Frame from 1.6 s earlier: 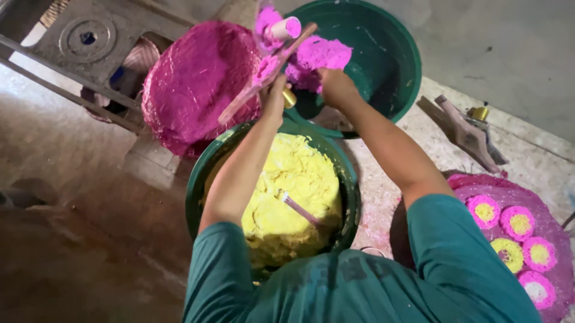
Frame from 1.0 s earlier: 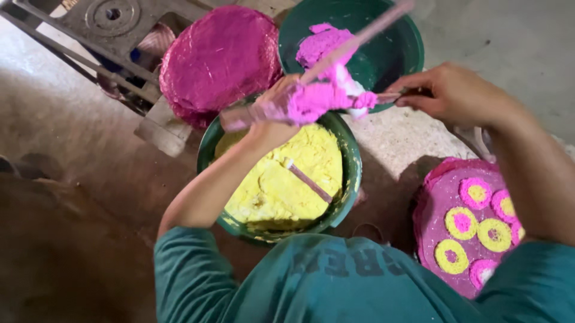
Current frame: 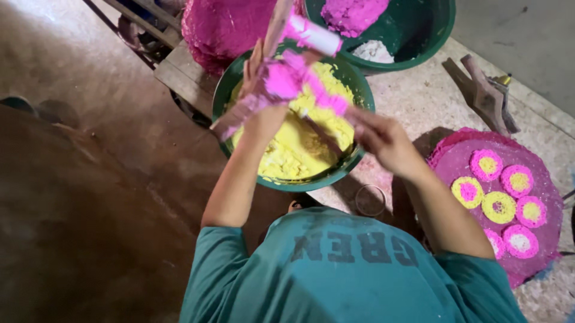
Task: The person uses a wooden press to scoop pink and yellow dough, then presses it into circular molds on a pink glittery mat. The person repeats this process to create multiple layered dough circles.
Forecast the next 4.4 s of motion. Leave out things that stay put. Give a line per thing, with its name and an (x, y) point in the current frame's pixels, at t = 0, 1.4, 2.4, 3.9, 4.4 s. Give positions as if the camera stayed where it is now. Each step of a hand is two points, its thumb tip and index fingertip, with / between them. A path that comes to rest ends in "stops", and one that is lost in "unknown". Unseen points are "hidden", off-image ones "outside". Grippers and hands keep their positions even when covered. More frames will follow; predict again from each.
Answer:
wooden press with pink dough: (277, 83) (304, 120) (247, 32) outside outside
wooden-handled spoon for pink dough: (341, 108) (332, 132) (353, 77) hidden hidden
left hand: (291, 67)/(277, 52) (303, 128)/(305, 112) (262, 50)/(256, 30) (556, 227)/outside (483, 164)/(502, 176)
right hand: (355, 132)/(345, 111) (364, 137)/(356, 125) (374, 93)/(367, 74) outside (569, 268)/(523, 283)

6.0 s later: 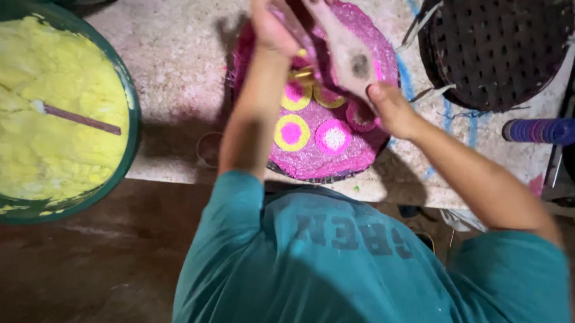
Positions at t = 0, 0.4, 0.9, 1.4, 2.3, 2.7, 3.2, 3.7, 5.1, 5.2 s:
wooden press with pink dough: (341, 63) (186, 28) (170, 24) (178, 63) stops
dark round woven tray: (494, 52) (494, 52) (494, 52) (494, 52) (532, 62) (570, 99) outside (435, 198) (480, 219) (480, 219)
pink mesh mat with dough circles: (314, 99) (314, 99) (314, 99) (314, 99) (314, 99) (314, 99) (314, 99) (314, 99) (385, 117) (426, 146)
right hand: (371, 82)/(359, 104) (209, 71)/(214, 85) (161, 89)/(196, 65) (185, 121)/(174, 103) (490, 102)/(497, 98) (521, 150)/(541, 136) (465, 282)/(495, 279) (375, 234)/(387, 235) (460, 123)/(464, 124) (498, 158)/(502, 160)

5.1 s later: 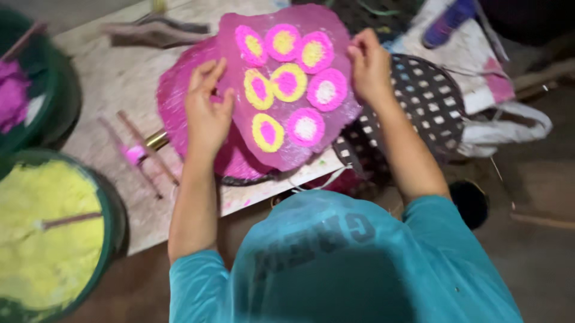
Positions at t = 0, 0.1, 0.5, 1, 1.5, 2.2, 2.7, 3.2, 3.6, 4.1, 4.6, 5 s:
wooden press with dark handle and brass barrel: (156, 31) (156, 31) (156, 31) (156, 31) (156, 31) (156, 31) (156, 31) (145, 20) (116, 11) (106, 236) (43, 279) (26, 255)
dark round woven tray: (418, 112) (418, 112) (418, 112) (420, 106) (392, 86) stops
pink mesh mat with dough circles: (287, 85) (336, 85) (414, 106) (401, 90) stops
thin white ring mold: (190, 190) (190, 190) (190, 190) (190, 190) (190, 190) (190, 190) (186, 185) (202, 169) (205, 138) stops
left hand: (232, 97)/(226, 66) (275, 94)/(275, 60) (356, 101)/(364, 81) (354, 99)/(345, 73) (306, 138)/(309, 121) (169, 211)/(147, 205) (185, 196)/(167, 197) (182, 177)/(179, 177) (173, 127)/(149, 120) (114, 246)/(110, 210) (52, 290)/(51, 273) (55, 261)/(56, 256)
right hand: (352, 50)/(357, 48) (406, 54)/(410, 53) (482, 107)/(486, 106) (475, 129)/(473, 125) (420, 113)/(425, 107) (235, 141)/(228, 125) (223, 76)/(217, 69) (178, 34)/(175, 11) (136, 19)/(146, 18) (125, 202)/(109, 185) (113, 235)/(115, 215) outside

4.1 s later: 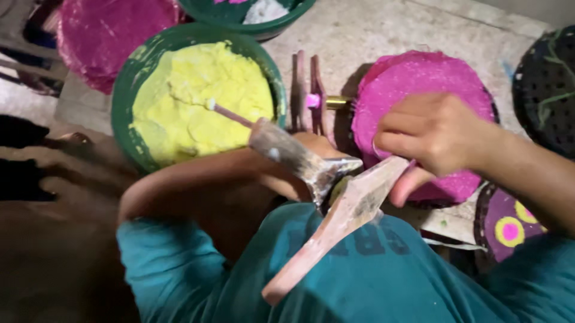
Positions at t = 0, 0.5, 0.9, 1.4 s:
wooden press with dark handle and brass barrel: (337, 193) (238, 174) (194, 121) (99, 112)
wooden-handled spoon for yellow dough: (232, 116) (232, 116) (224, 112) (214, 107)
left hand: (323, 200)/(345, 169) (230, 183)/(237, 168) (214, 145)/(215, 141) (120, 109)/(107, 102)
right hand: (387, 184)/(381, 157) (341, 196)/(349, 178) (268, 60)/(256, 39) (224, 117)/(222, 105)

